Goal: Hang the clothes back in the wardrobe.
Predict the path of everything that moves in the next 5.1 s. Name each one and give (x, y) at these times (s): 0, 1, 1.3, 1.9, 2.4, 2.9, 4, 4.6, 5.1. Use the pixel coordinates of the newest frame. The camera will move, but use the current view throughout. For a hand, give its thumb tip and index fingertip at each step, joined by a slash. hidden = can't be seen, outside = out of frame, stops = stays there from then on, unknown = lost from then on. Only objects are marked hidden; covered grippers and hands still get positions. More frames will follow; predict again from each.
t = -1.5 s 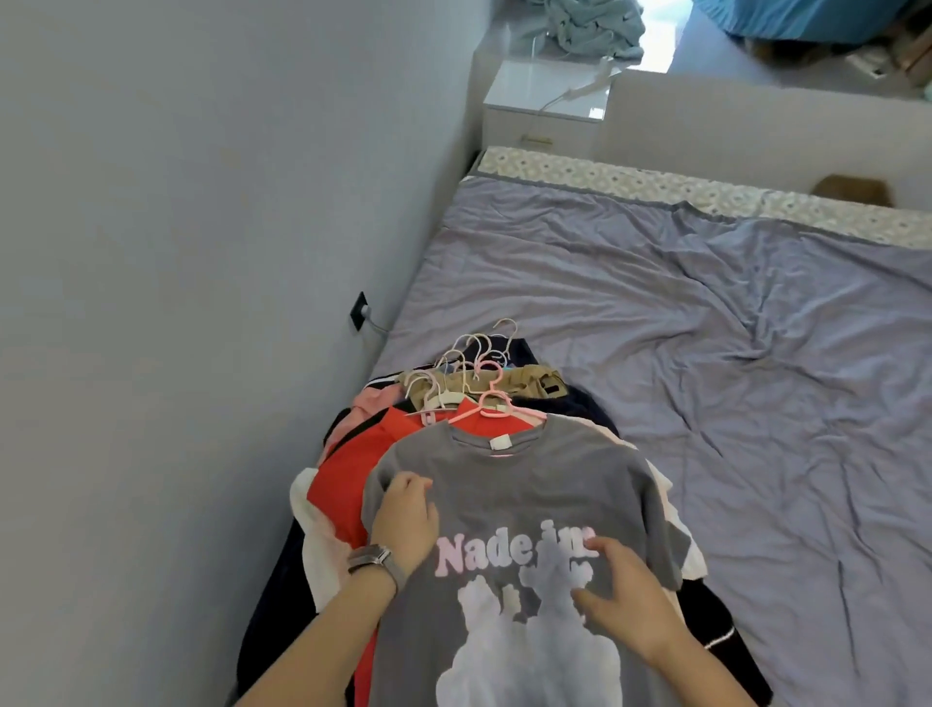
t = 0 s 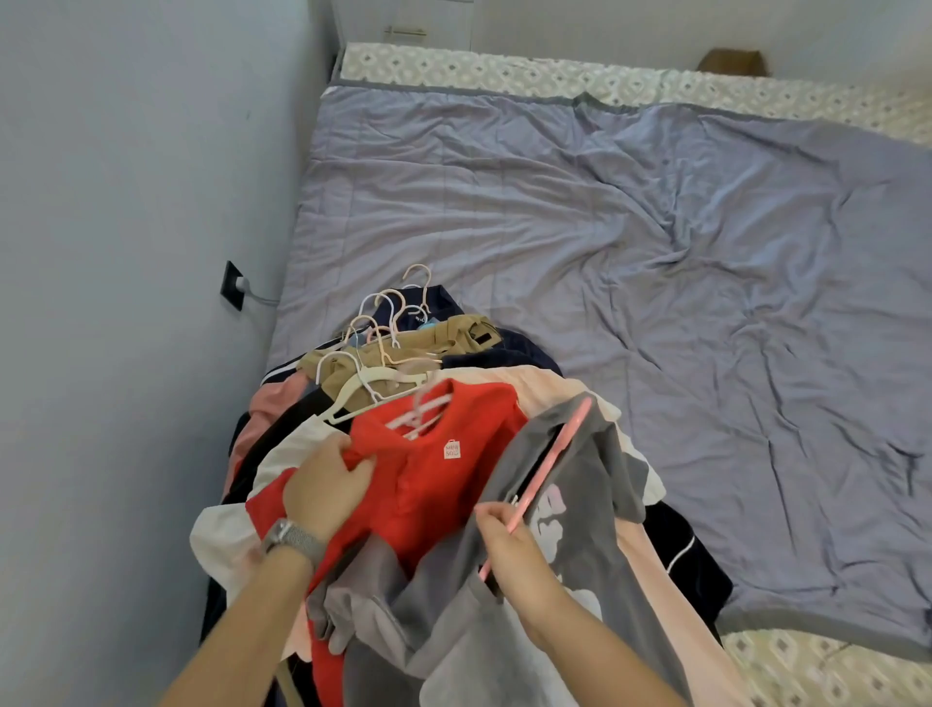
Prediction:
gray printed T-shirt on hanger: (546, 583) (685, 699) outside hidden hidden hidden hidden hidden hidden
red shirt on hanger: (422, 481) (490, 518) (480, 582) outside hidden hidden hidden hidden hidden
left hand: (373, 451)/(363, 452) (536, 679)/(507, 623) outside unknown
right hand: (480, 512)/(468, 510) (491, 645)/(503, 550) outside/(575, 669) unknown

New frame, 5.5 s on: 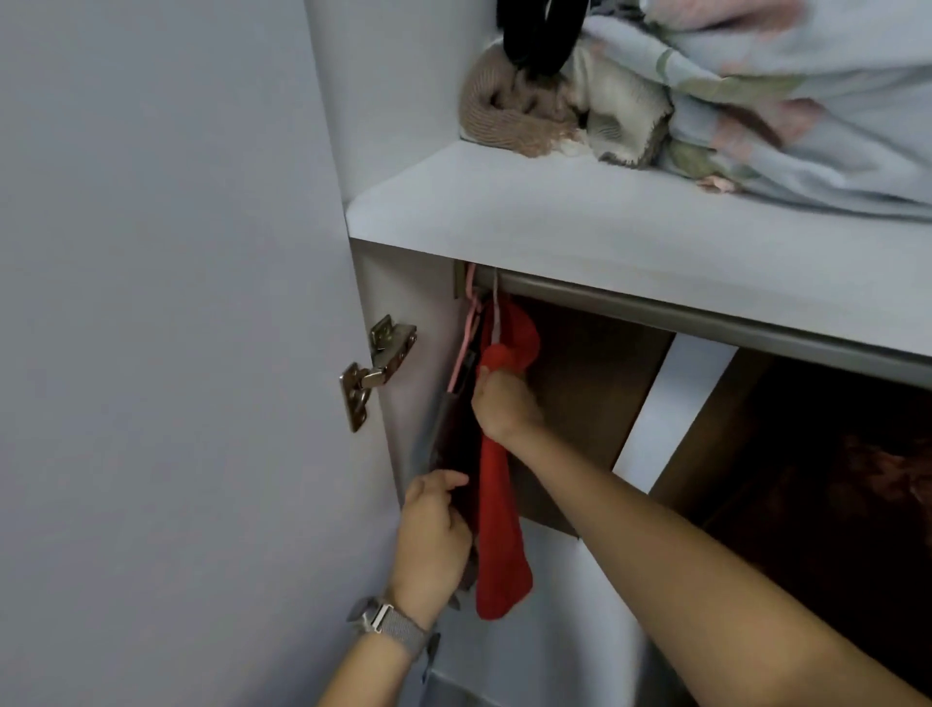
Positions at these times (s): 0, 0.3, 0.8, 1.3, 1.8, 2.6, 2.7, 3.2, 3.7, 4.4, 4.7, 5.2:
gray printed T-shirt on hanger: (454, 445) (433, 470) (433, 470) (433, 470) hidden hidden hidden hidden hidden hidden hidden hidden
red shirt on hanger: (499, 474) (484, 418) (464, 461) (464, 461) hidden hidden hidden hidden hidden hidden hidden hidden
left hand: (434, 512)/(465, 472) (424, 523)/(459, 494) (644, 604)/(668, 569) outside unknown
right hand: (485, 367)/(484, 393) (465, 406)/(475, 433) outside/(768, 672) outside unknown

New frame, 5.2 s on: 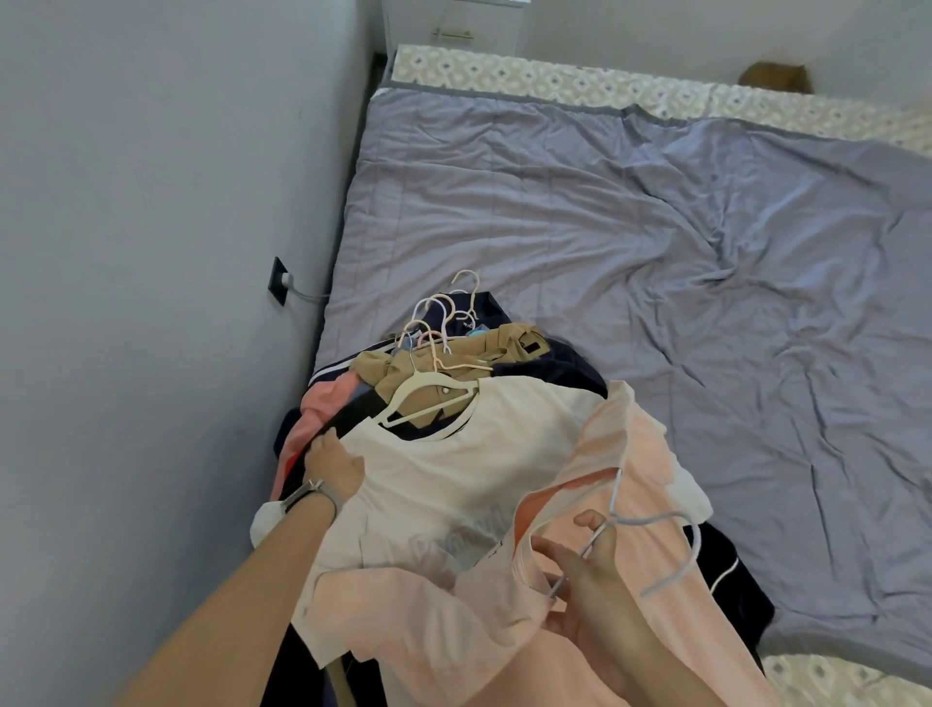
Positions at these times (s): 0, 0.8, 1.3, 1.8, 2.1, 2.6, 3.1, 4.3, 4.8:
pale pink T-shirt on hanger: (568, 598) (585, 605) (629, 617) (627, 686) outside outside outside hidden hidden
white T-shirt on hanger: (444, 481) (480, 489) (546, 476) (619, 577) outside outside hidden hidden hidden
left hand: (361, 460)/(333, 438) (433, 479)/(429, 484) (516, 626)/(516, 591) outside outside unknown
right hand: (545, 550)/(561, 530) (526, 550)/(536, 504) (525, 573)/(533, 531) (743, 661)/(730, 625) outside outside unknown

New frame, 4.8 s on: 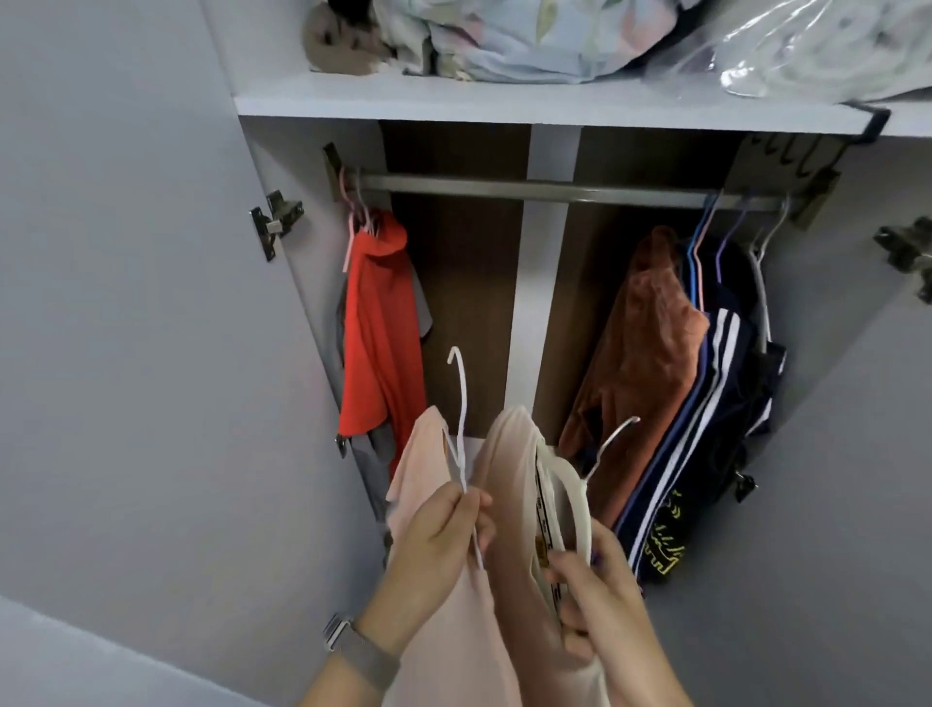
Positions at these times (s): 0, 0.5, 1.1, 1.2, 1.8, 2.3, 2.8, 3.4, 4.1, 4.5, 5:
pale pink T-shirt on hanger: (444, 598) (412, 368) (417, 294) (418, 295) (415, 310) (412, 326) (408, 299) stops
white T-shirt on hanger: (539, 568) (502, 373) (519, 321) (515, 321) (488, 313) (490, 329) (496, 319) (510, 320) (435, 308) (432, 324) (434, 325)
left hand: (471, 489)/(490, 513) (401, 318)/(421, 322) (417, 241)/(433, 244) (409, 237)/(425, 241) (392, 233)/(407, 237) (391, 252)/(398, 268) (486, 213)/(496, 240) (494, 274)/(502, 283) (418, 198)/(425, 226) (410, 234)/(409, 261) (408, 271)/(401, 265)
right hand: (551, 549)/(560, 510) (509, 382)/(506, 381) (524, 292)/(530, 297) (514, 286)/(519, 294) (473, 276)/(474, 278) (474, 297)/(478, 301) (487, 288)/(474, 305) (497, 284)/(501, 285) (505, 303)/(507, 296) (516, 315)/(515, 303) (530, 330)/(524, 322)

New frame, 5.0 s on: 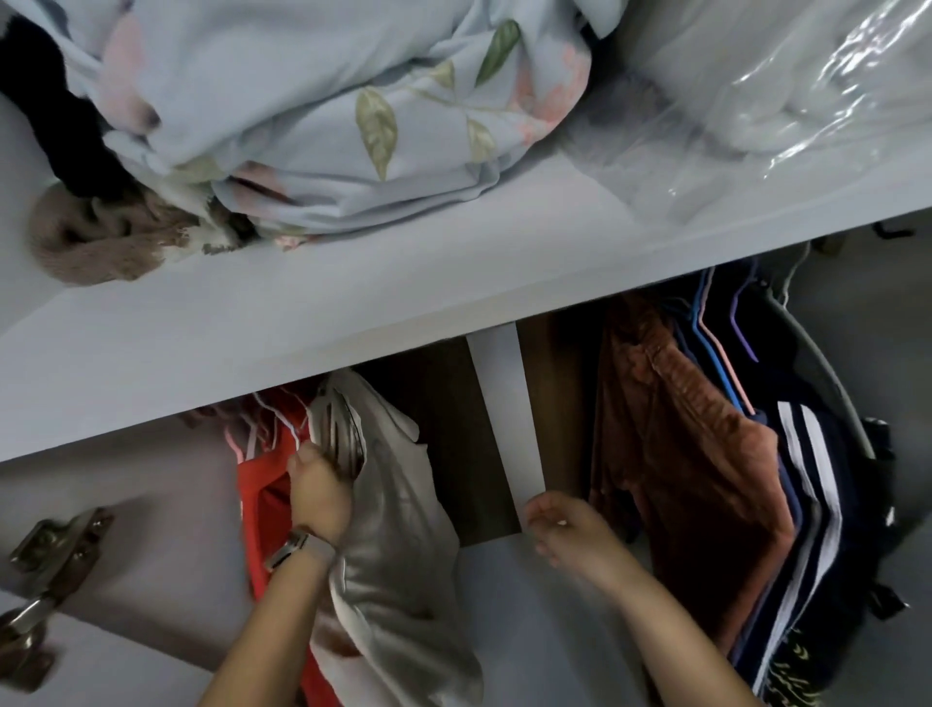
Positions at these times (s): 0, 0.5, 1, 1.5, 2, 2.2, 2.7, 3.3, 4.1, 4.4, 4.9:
left hand: (332, 475)/(320, 468) (540, 585)/(562, 557) outside unknown
right hand: (530, 516)/(517, 510) (653, 690)/(644, 663) unknown

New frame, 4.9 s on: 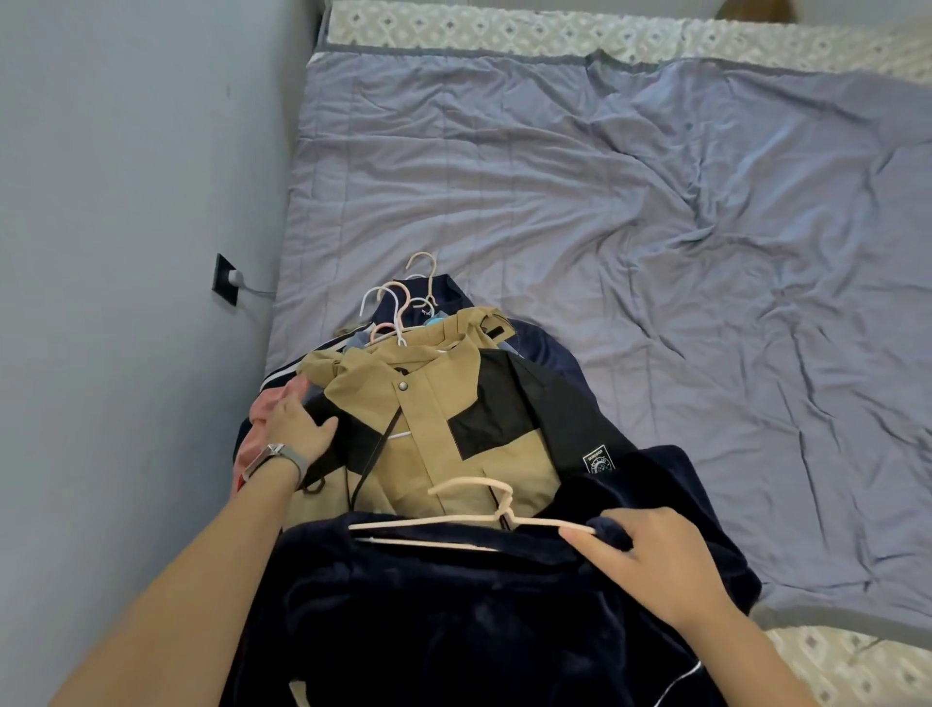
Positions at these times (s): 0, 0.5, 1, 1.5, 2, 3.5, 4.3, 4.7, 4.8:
navy velvet top on hanger: (481, 620) (484, 612) (540, 649) outside outside hidden hidden hidden hidden
khaki and black jacket on hanger: (430, 437) (453, 421) (505, 517) outside hidden hidden hidden hidden hidden
left hand: (336, 420)/(310, 391) (382, 471)/(377, 439) (481, 626)/(421, 698) outside unknown
right hand: (569, 533)/(613, 559) (589, 531)/(624, 564) (671, 561)/(700, 524) outside unknown

